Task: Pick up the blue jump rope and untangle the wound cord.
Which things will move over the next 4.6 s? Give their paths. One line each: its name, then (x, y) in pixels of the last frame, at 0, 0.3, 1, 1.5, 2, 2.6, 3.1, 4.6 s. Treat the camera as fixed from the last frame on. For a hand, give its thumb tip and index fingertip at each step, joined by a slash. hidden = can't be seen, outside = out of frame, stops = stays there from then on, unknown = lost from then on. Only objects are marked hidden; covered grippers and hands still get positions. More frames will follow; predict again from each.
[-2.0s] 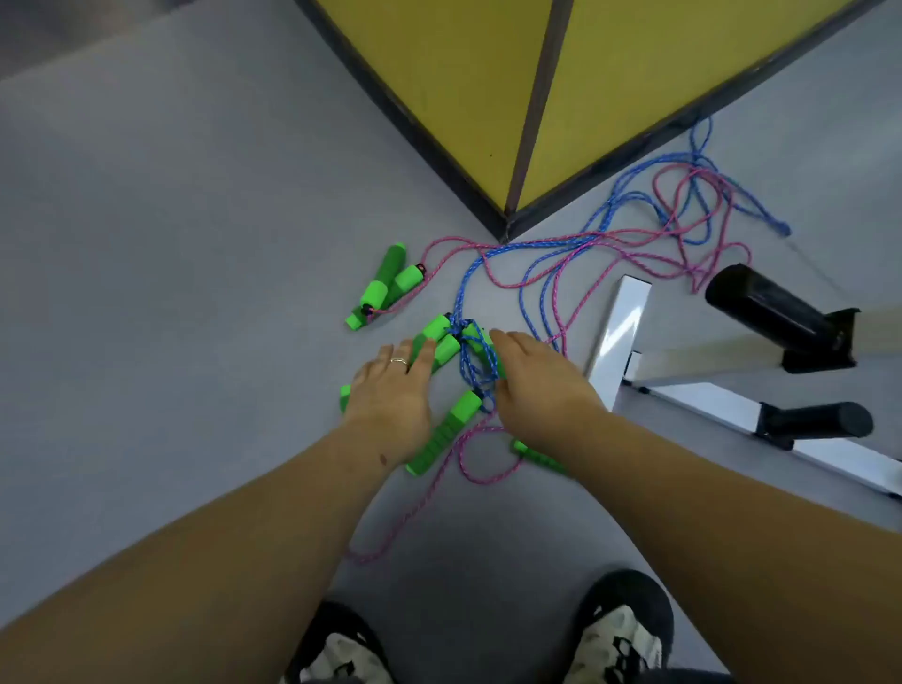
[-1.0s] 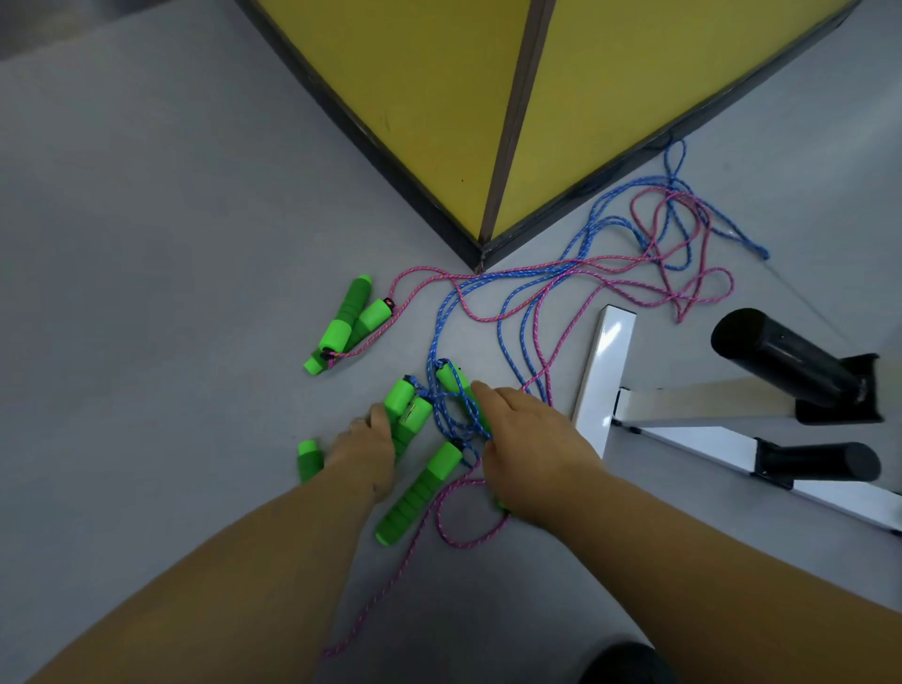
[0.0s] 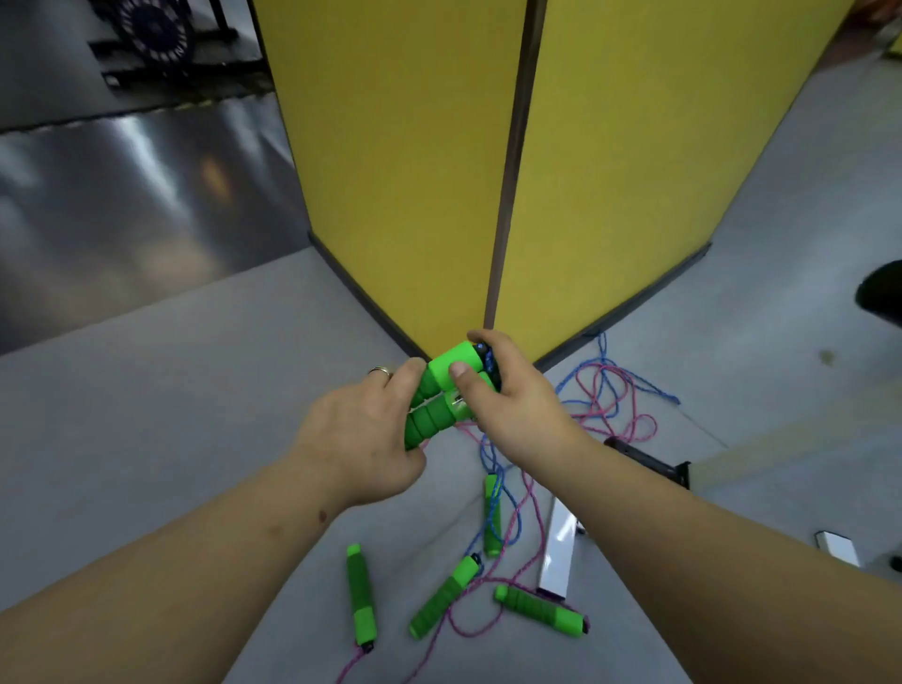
blue jump rope with green handles: (448, 388) (482, 344) (473, 210) outside outside outside hidden (581, 269)
left hand: (430, 439)/(420, 357) (445, 410)/(445, 286) (359, 278)/(396, 219) (313, 139)/(314, 113) outside unknown
right hand: (459, 361)/(467, 332) (508, 286)/(510, 289) (604, 289)/(666, 343) outside outside unknown

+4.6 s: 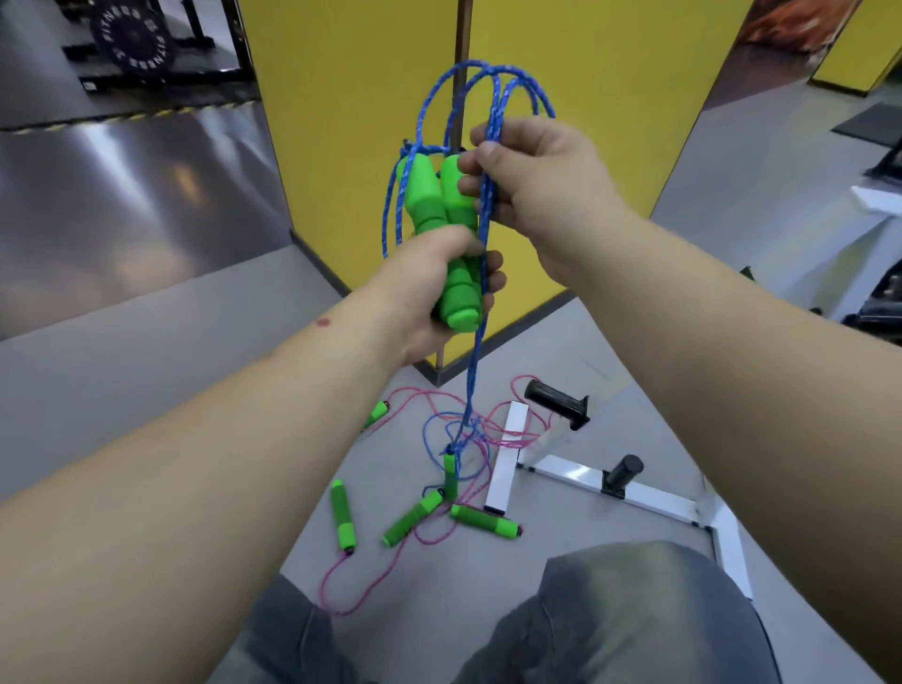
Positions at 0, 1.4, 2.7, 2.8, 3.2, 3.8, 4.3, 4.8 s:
blue jump rope with green handles: (451, 233) (443, 205) (419, 135) (420, 148) (439, 148) (423, 154) (408, 110) (422, 133)
second blue jump rope with green handles: (440, 491) (427, 525) (451, 503) (452, 497) (432, 507) (424, 455) (451, 420) (449, 397)
left hand: (478, 250)/(489, 241) (471, 226)/(483, 214) (433, 84)/(440, 95) (436, 113)/(444, 124) (469, 155)/(477, 158) (450, 178)/(470, 166) (425, 69)/(434, 84) (461, 149)/(474, 153)
right hand: (489, 149)/(474, 147) (508, 133)/(486, 131) (468, 209)/(447, 217) (483, 159)/(465, 167) (505, 86)/(494, 100) (490, 109)/(479, 106) (473, 189)/(455, 192) (472, 168)/(460, 181)

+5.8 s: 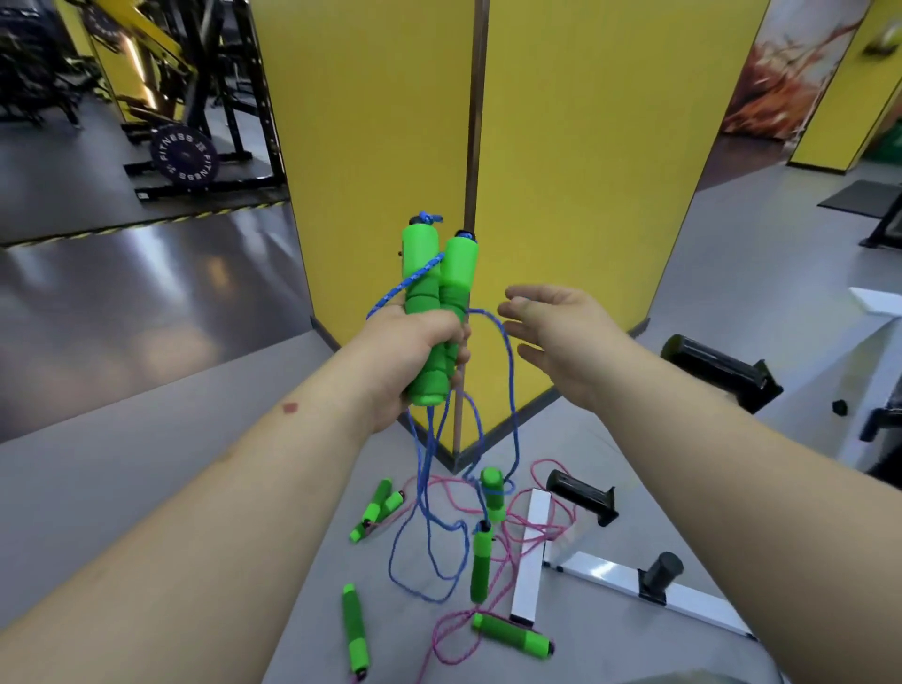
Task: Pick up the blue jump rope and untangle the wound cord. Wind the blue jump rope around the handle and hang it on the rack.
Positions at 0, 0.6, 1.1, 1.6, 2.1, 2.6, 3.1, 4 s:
blue jump rope with green handles: (437, 310) (468, 342) (493, 355) (472, 339) (433, 284) (419, 284) (473, 349) (447, 283)
second blue jump rope with green handles: (486, 529) (468, 590) stops
left hand: (458, 336)/(464, 325) (456, 377)/(447, 374) (366, 396)/(368, 380) (472, 311)/(488, 317) (466, 244)/(490, 268) unknown
right hand: (508, 300)/(502, 293) (505, 305)/(506, 301) (559, 273)/(567, 284) (509, 257)/(496, 279) (487, 293)/(476, 303) (509, 283)/(496, 288) (465, 274)/(446, 270) (463, 305)/(445, 323)

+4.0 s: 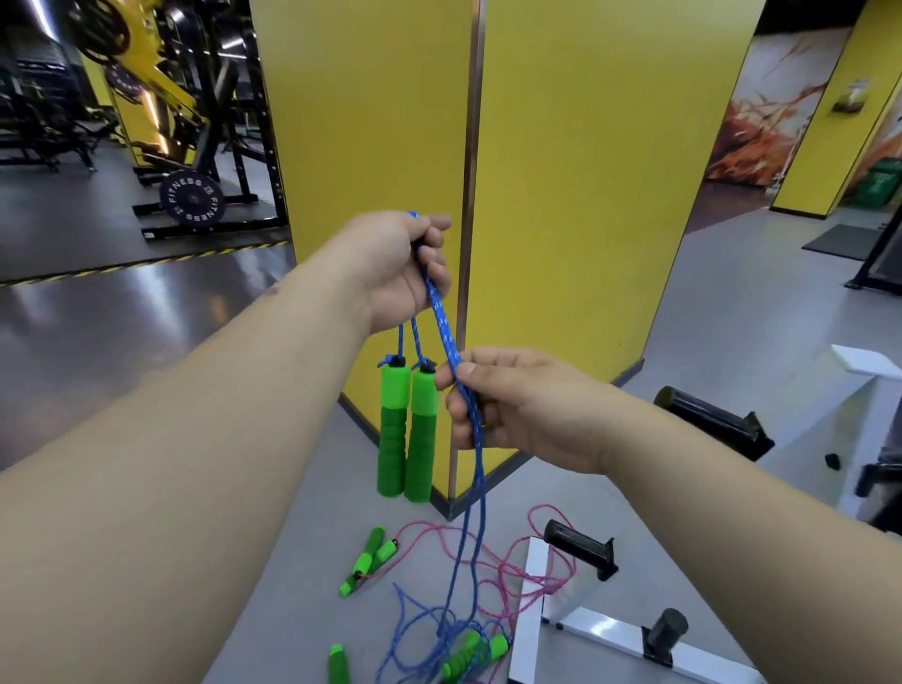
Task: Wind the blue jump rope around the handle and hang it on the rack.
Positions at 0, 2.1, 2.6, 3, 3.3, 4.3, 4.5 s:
blue jump rope with green handles: (440, 346) (492, 354) (470, 363) (449, 363) (444, 361) (451, 331) (452, 331)
second blue jump rope with green handles: (468, 654) outside outside (452, 681) (457, 672) (473, 656) (473, 655)
left hand: (427, 234)/(449, 227) (521, 211)/(568, 257) (455, 182)/(476, 202) (420, 140)/(448, 148) (403, 145)/(430, 133) (389, 161)/(424, 153) (391, 165)/(423, 160)
right hand: (455, 368)/(438, 387) (515, 171)/(525, 179) (475, 325)/(457, 333) (455, 427)/(455, 429) (459, 410)/(455, 415) (486, 387)/(461, 396) (485, 384)/(466, 401)

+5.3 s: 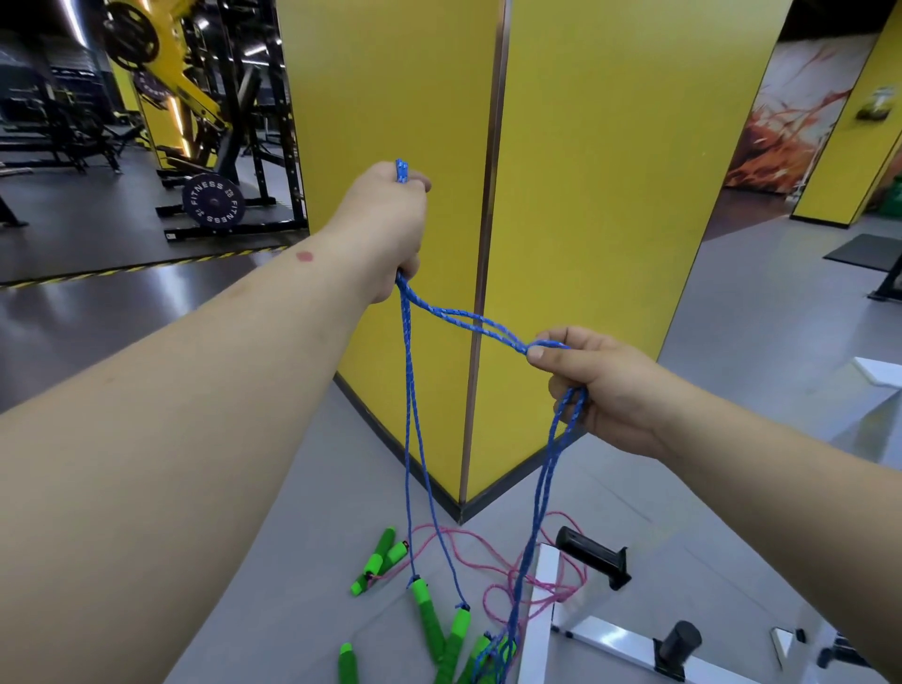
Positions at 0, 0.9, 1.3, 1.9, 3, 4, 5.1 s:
blue jump rope with green handles: (472, 324) (491, 343) (482, 316) (450, 365) (430, 333) (472, 306) (470, 339)
second blue jump rope with green handles: (489, 659) (483, 659) (480, 663) outside stops
left hand: (405, 188)/(430, 187) (514, 365)/(517, 252) (474, 331)/(463, 230) (469, 269)/(480, 292) (421, 161)/(457, 145) (398, 219)/(402, 252) (466, 191)/(478, 204)
right hand: (527, 359)/(536, 357) (543, 300)/(510, 313) (558, 308)/(537, 331) (500, 323)/(494, 326) (429, 356)/(415, 369) (462, 208)/(471, 250) (484, 178)/(462, 207)

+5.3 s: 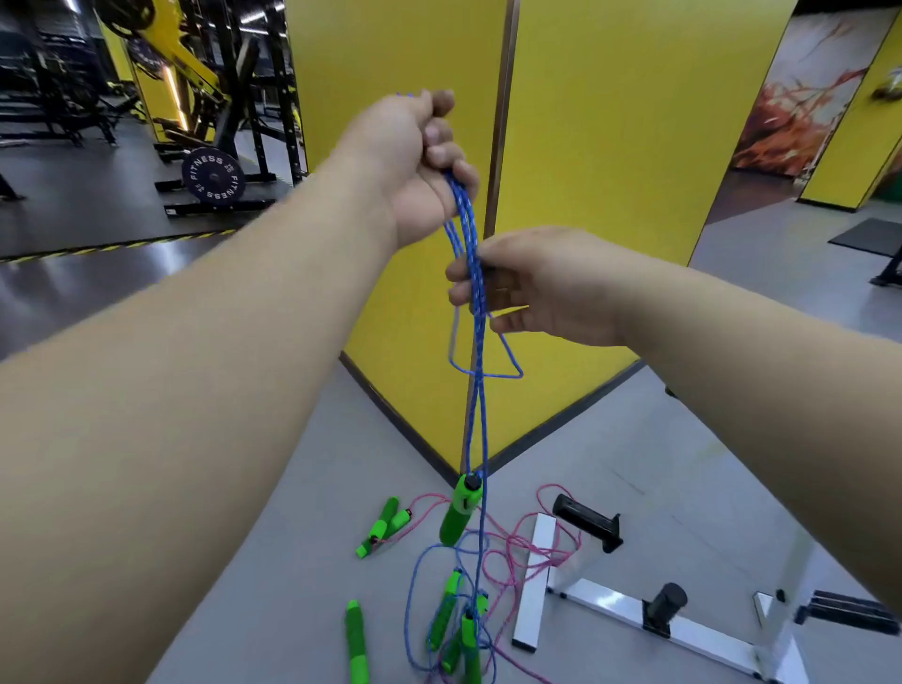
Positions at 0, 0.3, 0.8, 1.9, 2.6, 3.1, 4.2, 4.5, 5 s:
blue jump rope with green handles: (476, 310) (490, 306) (479, 334) (476, 214) (423, 218) (430, 169) (486, 287) (419, 175) (446, 204)
left hand: (427, 110)/(451, 109) (481, 171)/(501, 191) (455, 254)/(476, 281) (524, 199)/(525, 206) (457, 202)/(447, 165) (451, 140)/(456, 135) (527, 278)/(513, 253) (453, 151)/(446, 145) (479, 176)/(480, 175)
right hand: (475, 250)/(458, 278) (513, 163)/(490, 184) (518, 252)/(514, 252) (519, 259)/(480, 214) (529, 179)/(500, 178) (481, 260)/(448, 296) (532, 146)/(510, 154) (490, 270)/(464, 297) (496, 184)/(472, 222)

